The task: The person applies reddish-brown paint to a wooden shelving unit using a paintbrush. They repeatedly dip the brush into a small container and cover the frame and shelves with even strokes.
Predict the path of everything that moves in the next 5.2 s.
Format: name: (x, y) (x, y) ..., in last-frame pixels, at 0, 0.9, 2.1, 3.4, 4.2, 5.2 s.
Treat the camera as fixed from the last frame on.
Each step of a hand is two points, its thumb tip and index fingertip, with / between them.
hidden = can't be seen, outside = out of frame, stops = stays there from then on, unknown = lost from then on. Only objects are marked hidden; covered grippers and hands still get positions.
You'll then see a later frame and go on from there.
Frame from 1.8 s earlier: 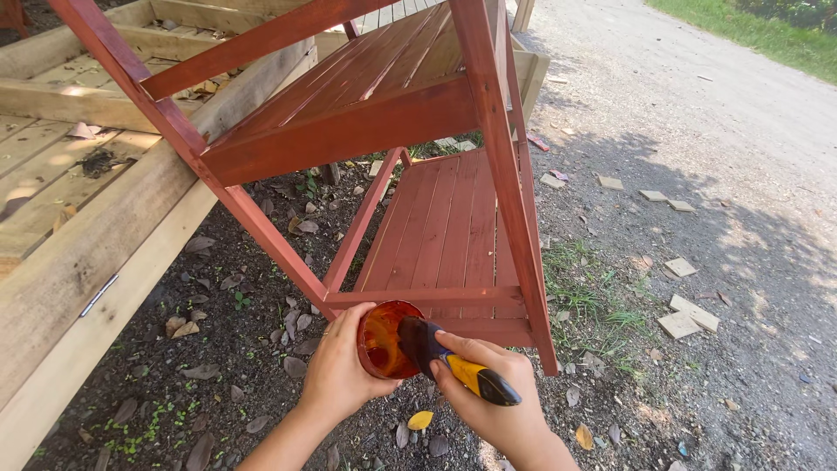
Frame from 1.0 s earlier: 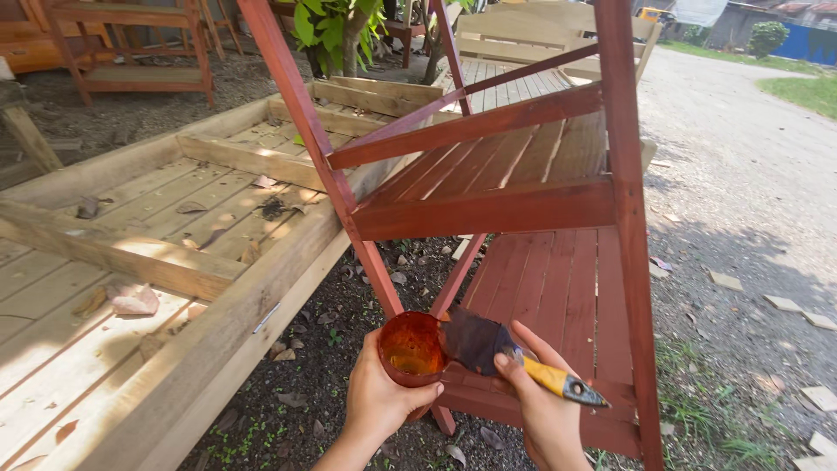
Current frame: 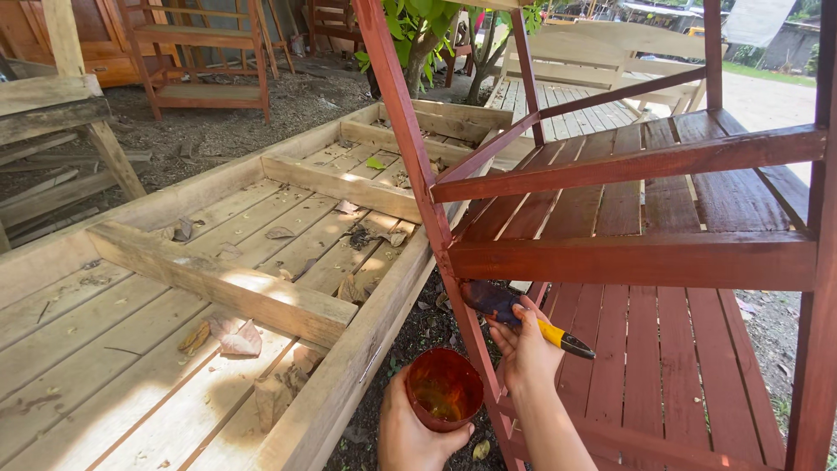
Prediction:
small red paint cup: (445, 389) (455, 382) (460, 376) (455, 381) (451, 383) (440, 383)
paintbrush with yellow and black handle: (528, 321) (534, 315) (525, 323) (514, 404) (534, 401) (528, 363)
left hand: (468, 423)/(416, 356) (481, 421)/(426, 358) (485, 411)/(432, 353) (477, 417)/(428, 361) (472, 420)/(426, 363) (462, 419)/(414, 364)
right hand: (523, 306)/(523, 296) (524, 312)/(528, 300) (518, 316)/(519, 304) (502, 394)/(512, 371) (517, 389)/(527, 371) (513, 361)/(519, 335)

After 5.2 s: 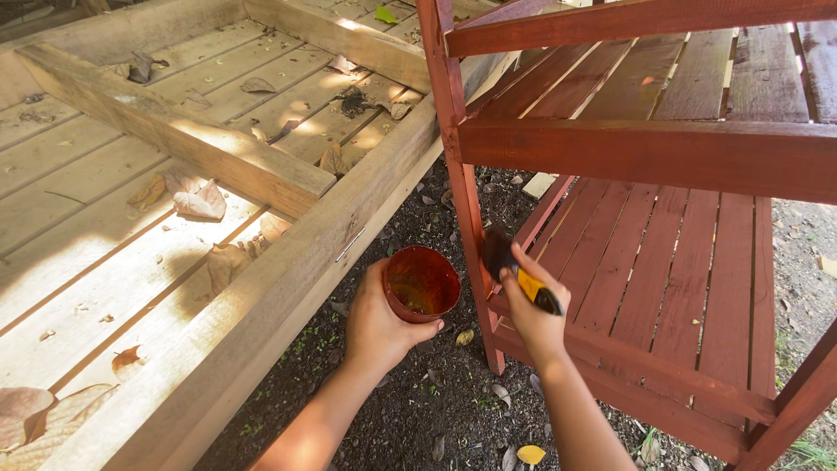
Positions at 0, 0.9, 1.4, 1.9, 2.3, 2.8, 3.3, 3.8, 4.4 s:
small red paint cup: (421, 284) (481, 325) (462, 318) (465, 315) (476, 328) (460, 324) (459, 323) (460, 317) (501, 350)
paintbrush with yellow and black handle: (521, 275) (495, 314) (623, 313) (545, 296) (711, 365) (614, 339) (552, 299) (538, 295) (777, 395)
left hand: (440, 322)/(395, 261) (482, 373)/(464, 288) (464, 362)/(433, 286) (467, 364)/(435, 284) (477, 377)/(450, 292) (462, 374)/(432, 290) (461, 375)/(428, 290) (463, 367)/(430, 287) (501, 402)/(476, 312)
right hand: (506, 270)/(517, 245) (470, 322)/(474, 303) (599, 305)/(600, 294) (531, 292)/(539, 288) (677, 353)/(682, 341) (596, 336)/(600, 322) (544, 298)/(556, 295) (527, 288)/(547, 297) (751, 386)/(769, 379)

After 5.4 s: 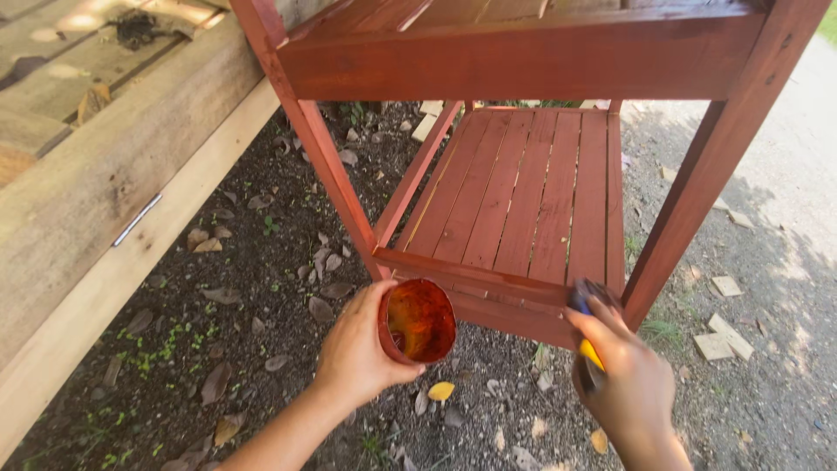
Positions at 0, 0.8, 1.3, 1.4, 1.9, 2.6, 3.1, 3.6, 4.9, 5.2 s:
small red paint cup: (417, 322) (446, 344) (483, 361) (491, 362) (461, 340) (441, 356) (448, 358) (364, 342) (377, 339) (365, 335)
paintbrush with yellow and black handle: (588, 336) (545, 294) (508, 363) (500, 365) (635, 363) (634, 353) (606, 343) (422, 290) (402, 246) (488, 262)
left hand: (419, 369)/(395, 280) (458, 384)/(421, 303) (497, 394)/(465, 321) (501, 392)/(474, 323) (474, 381)/(432, 307) (456, 395)/(408, 321) (461, 400)/(414, 323) (387, 374)/(328, 321) (396, 373)/(338, 315) (387, 370)/(327, 313)
right hand: (578, 352)/(568, 312) (535, 293)/(541, 274) (487, 359)/(490, 344) (482, 363)/(486, 347) (618, 345)/(632, 329) (602, 328)/(625, 329) (594, 318)/(617, 328) (411, 280)/(424, 281) (384, 243)/(401, 242) (465, 260)/(476, 259)

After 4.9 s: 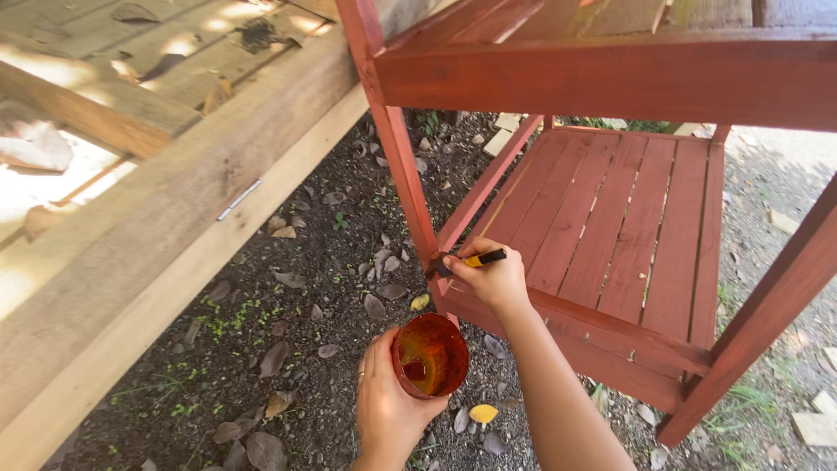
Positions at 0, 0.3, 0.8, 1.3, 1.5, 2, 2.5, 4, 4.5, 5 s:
small red paint cup: (430, 356) (419, 350) (415, 354) (408, 356) (429, 360) (445, 366) (500, 400) (539, 426) (539, 428) (533, 415)
paintbrush with yellow and black handle: (467, 263) (559, 293) (532, 346) (461, 316) (566, 376) (500, 337) outside outside (732, 470) (647, 423)
left hand: (445, 395)/(394, 325) (436, 389)/(385, 321) (433, 391)/(380, 327) (429, 393)/(371, 330) (448, 396)/(394, 332) (463, 408)/(407, 338) (509, 446)/(472, 359) outside/(508, 385) outside/(505, 384) (552, 464)/(502, 375)
right hand: (449, 258)/(465, 259) (533, 287)/(545, 287) (541, 368)/(525, 351) (457, 331)/(452, 318) (565, 388)/(552, 365) (500, 351)/(496, 339) outside/(705, 468) outside outside/(713, 469) (654, 447)/(641, 425)

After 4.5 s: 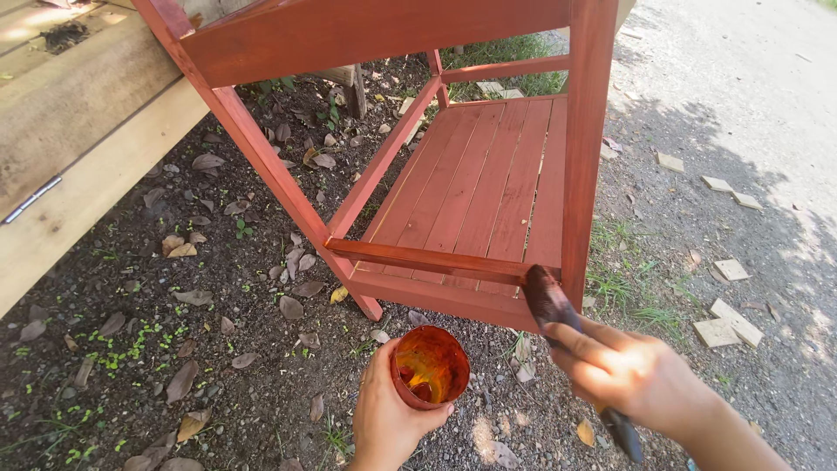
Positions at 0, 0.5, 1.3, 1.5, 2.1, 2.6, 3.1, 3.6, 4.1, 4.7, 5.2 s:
small red paint cup: (430, 368) (419, 356) (347, 337) (305, 338) (314, 336) (288, 332) (244, 331) (272, 342) (284, 329) (278, 333) (293, 321)
paintbrush with yellow and black handle: (578, 356) (514, 337) (427, 312) (363, 291) (395, 307) (385, 307) (371, 290) (373, 287) (382, 282) (383, 286) (378, 288)
left hand: (447, 408)/(397, 336) (440, 395)/(387, 326) (375, 367)/(310, 318) (338, 363)/(266, 324) (343, 362)/(276, 317) (317, 358)/(247, 318) (283, 351)/(205, 323) (303, 363)/(230, 327) (314, 356)/(252, 314) (310, 355)/(244, 318) (325, 341)/(257, 309)
right hand: (580, 377)/(562, 359) (524, 356)/(508, 339) (432, 328)/(422, 315) (368, 306)/(364, 298) (400, 318)/(391, 307) (382, 324)/(379, 310) (363, 305)/(361, 288) (361, 282)/(364, 269) (374, 268)/(381, 278) (376, 281)/(385, 267) (368, 285)/(376, 268)

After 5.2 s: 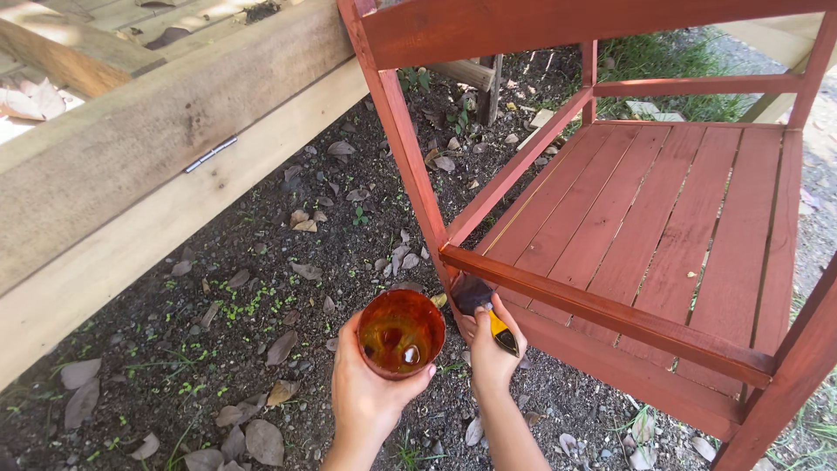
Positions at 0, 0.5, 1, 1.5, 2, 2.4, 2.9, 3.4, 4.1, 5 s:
small red paint cup: (400, 334) (409, 341) (420, 336) (408, 327) (446, 359) (442, 365) (450, 380) (406, 376) (432, 395) (412, 385)
paintbrush with yellow and black handle: (489, 315) (483, 322) (483, 312) (480, 314) (483, 364) (529, 402) (563, 386) (474, 367) (523, 388) (486, 352)
left hand: (430, 367)/(367, 310) (439, 372)/(374, 316) (446, 370)/(386, 314) (434, 363)/(376, 309) (463, 398)/(420, 325) (457, 405)/(414, 330) (466, 421)/(418, 346) (426, 411)/(374, 346) (450, 438)/(399, 362) (431, 424)/(377, 355)
right hand: (480, 310)/(491, 291) (475, 316)/(480, 301) (476, 307)/(487, 292) (473, 311)/(481, 291) (471, 372)/(467, 348) (515, 409)/(515, 369) (547, 385)/(559, 360) (485, 380)/(463, 361) (532, 414)/(521, 395) (487, 375)/(486, 364)

